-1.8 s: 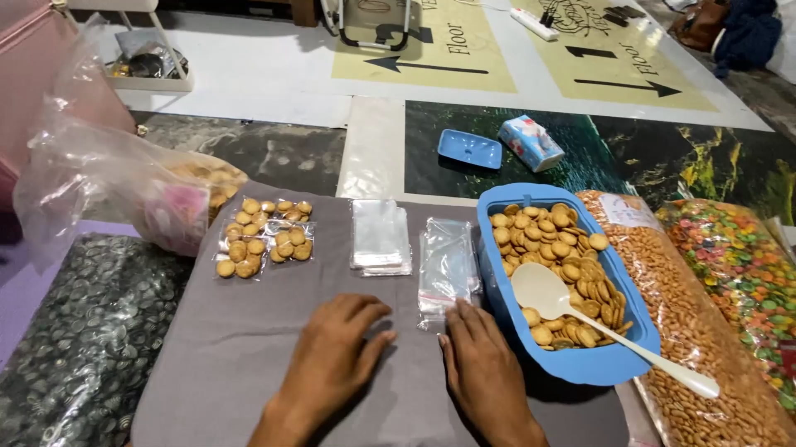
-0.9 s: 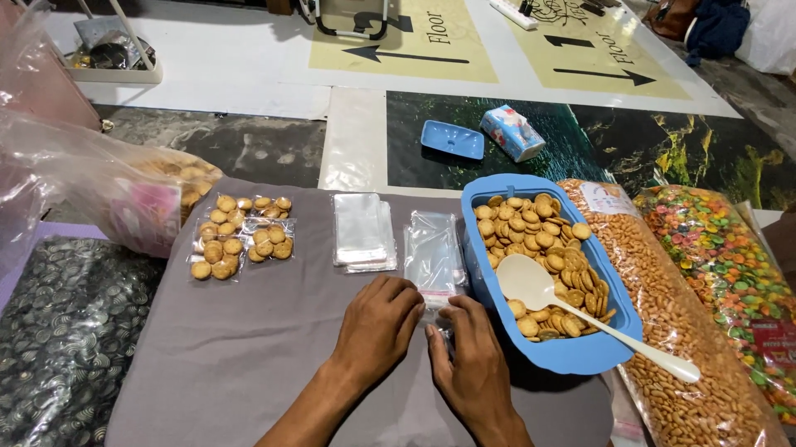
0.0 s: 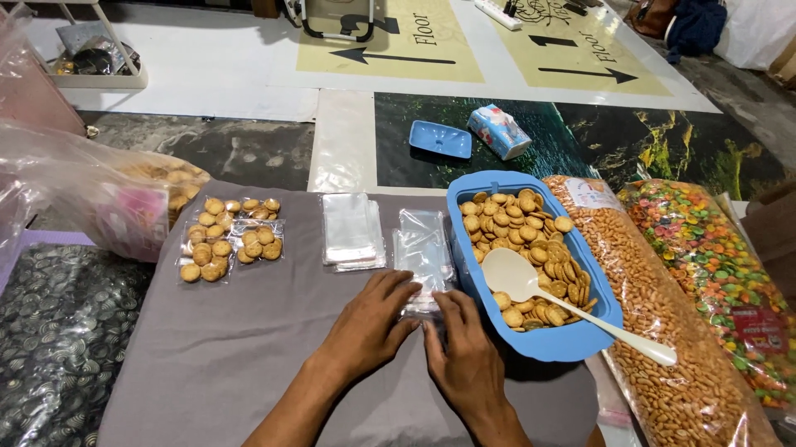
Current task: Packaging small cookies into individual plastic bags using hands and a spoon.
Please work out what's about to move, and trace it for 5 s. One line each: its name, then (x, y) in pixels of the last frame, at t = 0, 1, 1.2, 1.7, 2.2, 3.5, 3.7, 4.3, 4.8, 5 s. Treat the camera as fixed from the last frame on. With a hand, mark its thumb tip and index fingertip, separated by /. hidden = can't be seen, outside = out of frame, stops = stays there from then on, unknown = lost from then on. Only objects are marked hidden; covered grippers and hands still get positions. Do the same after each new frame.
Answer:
white plastic spoon: (537, 292) (537, 292) (537, 292) (537, 292) (537, 292) (538, 285) (545, 289) (589, 267) (635, 262) (623, 268)
small clear plastic bag: (420, 271) (428, 332) (432, 356) (431, 345) (418, 336) (410, 331) (411, 331) (407, 313) (401, 320) (396, 318)
left hand: (413, 324)/(417, 287) (409, 317)/(415, 280) (425, 348)/(436, 292) (419, 367)/(443, 335) (424, 331)/(426, 327) (426, 322)/(431, 304) (427, 322)/(427, 299) (404, 296)/(393, 302) (405, 302)/(416, 293) (400, 294)/(420, 295)
right hand: (431, 329)/(438, 293) (446, 370)/(450, 360) (471, 362)/(480, 351) (462, 343)/(479, 312) (608, 402)/(596, 397) (589, 319)/(599, 303) (602, 320)/(609, 312) (637, 285)/(642, 282) (690, 287)/(686, 289) (682, 293)/(676, 293)

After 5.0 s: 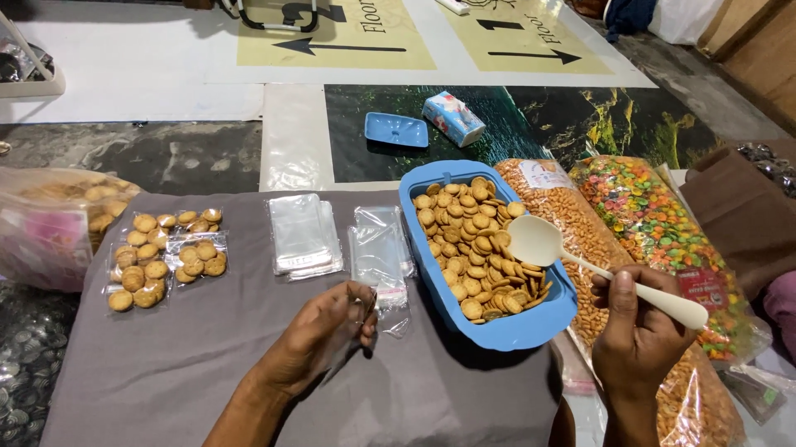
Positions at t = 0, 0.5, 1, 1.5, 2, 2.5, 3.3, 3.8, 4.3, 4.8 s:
white plastic spoon: (567, 256) (528, 263) (524, 265) (510, 260) (521, 259) (511, 269) (529, 273) (491, 295) (475, 312) (462, 300)
small clear plastic bag: (348, 329) (368, 332) (378, 350) (382, 348) (375, 348) (383, 339) (387, 336) (388, 344) (379, 356) (379, 363)
scoop of small round cookies: hidden hidden hidden hidden (466, 256) (455, 278) (464, 269) (423, 306) (414, 335) (403, 334)
left hand: (349, 304)/(373, 301) (380, 335)/(378, 283) (386, 338)/(386, 326) (386, 338)/(388, 323) (385, 335)/(384, 318) (381, 324)/(381, 320) (380, 327)/(386, 304) (382, 332)/(387, 306) (385, 338)/(395, 310) (387, 367)/(403, 318)
right hand: (624, 274)/(619, 274) (594, 265)/(583, 262) (594, 258)/(583, 259) (578, 258)/(568, 251) (590, 254)/(580, 254) (576, 268)/(565, 264) (607, 259)/(593, 260) (565, 272)/(548, 271) (542, 280)/(526, 281) (520, 274)/(508, 273)

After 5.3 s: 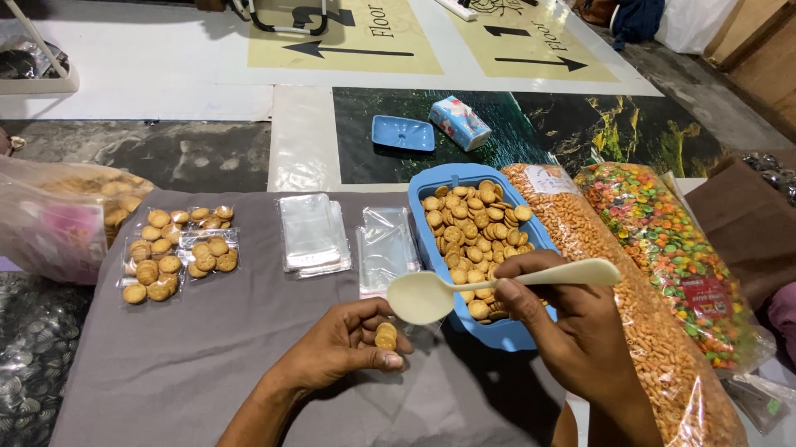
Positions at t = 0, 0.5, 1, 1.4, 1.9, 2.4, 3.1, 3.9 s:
white plastic spoon: (463, 288) (540, 258) (511, 263) (518, 262) (525, 267) (498, 285) (481, 295) (511, 271)
small clear plastic bag: (387, 354) (380, 333) (379, 335) (377, 336) (384, 342) (386, 352) (387, 354) (380, 324)
scoop of small round cookies: (386, 337) (378, 325) (373, 321) (374, 323) (380, 330) (385, 338) (385, 341) (367, 325)
left hand: (394, 362)/(407, 321) (393, 342)/(399, 308) (393, 332)/(397, 309) (392, 347)/(396, 305) (397, 357)/(405, 312) (398, 372)/(413, 320) (400, 370)/(412, 319) (395, 338)/(398, 298)
right hand: (508, 292)/(498, 284) (597, 247)/(583, 244) (568, 247)/(555, 250) (581, 243)/(565, 247) (595, 245)/(575, 248) (567, 256)/(544, 254) (538, 271)/(519, 272) (580, 253)/(561, 250)

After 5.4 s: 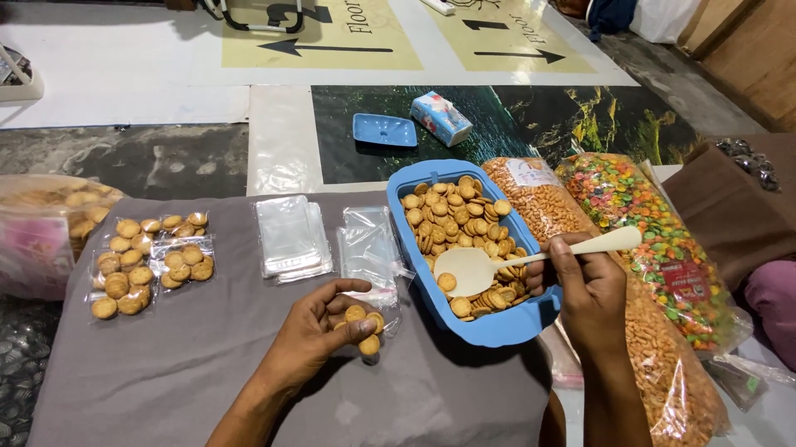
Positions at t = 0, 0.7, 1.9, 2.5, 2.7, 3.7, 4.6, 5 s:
white plastic spoon: (501, 264) (510, 262) (467, 270) (457, 260) (464, 249) (518, 236) stops
small clear plastic bag: (364, 328) (367, 329) (372, 352) (372, 345) (371, 344) (357, 306) (351, 299) (342, 296)
scoop of small round cookies: (363, 328) (367, 332) (368, 356) (367, 352) (366, 350) (355, 308) (350, 299) (342, 296)
left hand: (370, 326)/(371, 289) (370, 340)/(376, 290) (375, 363)/(391, 306) (376, 362)/(388, 310) (376, 361)/(387, 307) (363, 321)/(361, 280) (341, 288)/(361, 277) (348, 294)/(358, 277)
right hand: (557, 246)/(543, 247) (569, 238)/(553, 243) (527, 241)/(507, 243) (515, 235)/(495, 234) (524, 224)/(505, 224) (592, 222)/(573, 221) (585, 234)/(572, 234) (580, 230)/(566, 231)

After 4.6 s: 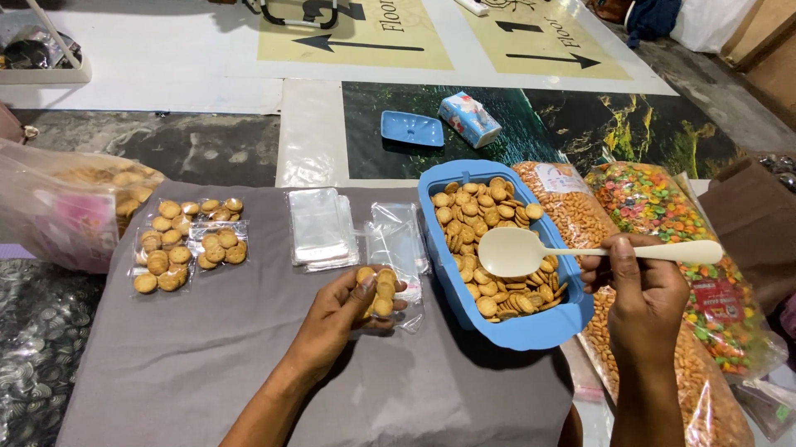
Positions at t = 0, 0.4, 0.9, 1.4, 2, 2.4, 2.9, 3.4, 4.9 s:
white plastic spoon: (553, 251) (551, 246) (523, 234) (527, 244) (533, 253) (503, 262) (543, 247) (540, 269) (493, 277)
small clear plastic bag: (379, 293) (372, 289) (379, 300) (380, 300) (388, 327) (389, 337) (385, 312) (375, 298) (320, 295)
scoop of small round cookies: (378, 293) (372, 289) (379, 300) (378, 300) (386, 327) (388, 337) (383, 312) (375, 298) (320, 295)
left hand: (371, 281)/(390, 273) (378, 287)/(387, 272) (390, 315)/(393, 274) (391, 323)/(393, 270) (401, 345)/(415, 295) (403, 357)/(421, 310) (396, 330)/(403, 281) (368, 285)/(389, 281) (332, 322)/(334, 266)
right hand: (622, 244)/(607, 243) (617, 239)/(602, 239) (571, 228)/(563, 229) (590, 233)/(574, 237) (606, 237)/(587, 239) (574, 246)/(554, 243) (620, 245)/(603, 238) (595, 284)/(598, 276) (344, 299)/(343, 279)

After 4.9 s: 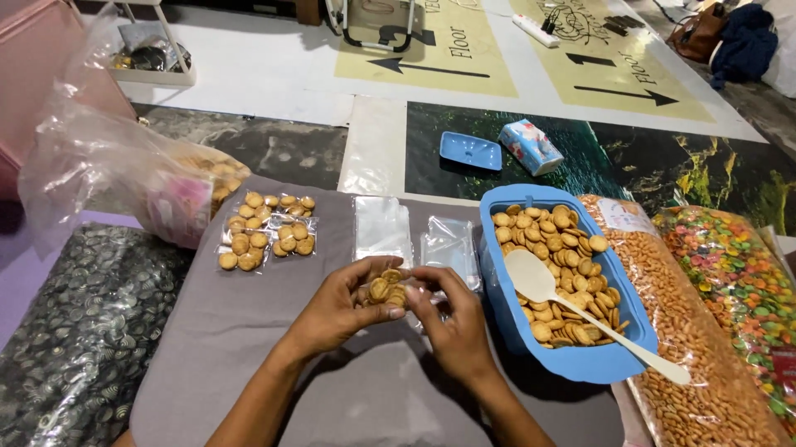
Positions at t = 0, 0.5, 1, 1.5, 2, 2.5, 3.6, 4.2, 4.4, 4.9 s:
small clear plastic bag: (387, 289) (388, 288) (392, 298) (387, 288) (384, 294) (382, 297) (378, 295) (385, 301) (385, 299) (389, 308)
scoop of small round cookies: (387, 289) (388, 290) (392, 300) (387, 288) (384, 295) (382, 299) (377, 299) (383, 301) (385, 300) (389, 311)
left hand: (395, 315)/(401, 265) (386, 287)/(392, 271) (396, 306)/(397, 283) (389, 289)/(385, 270) (384, 279)/(387, 273) (379, 280)/(381, 276) (367, 273)/(370, 262) (362, 281)/(382, 277) (373, 288)/(378, 274) (385, 296)/(383, 278)
right hand: (411, 295)/(408, 277) (407, 278)/(401, 268) (406, 281)/(403, 283) (401, 281)/(399, 275) (400, 283)/(397, 274) (399, 282)/(397, 274) (400, 290)/(399, 264) (411, 289)/(396, 288) (413, 293)/(394, 283) (401, 305)/(389, 262)

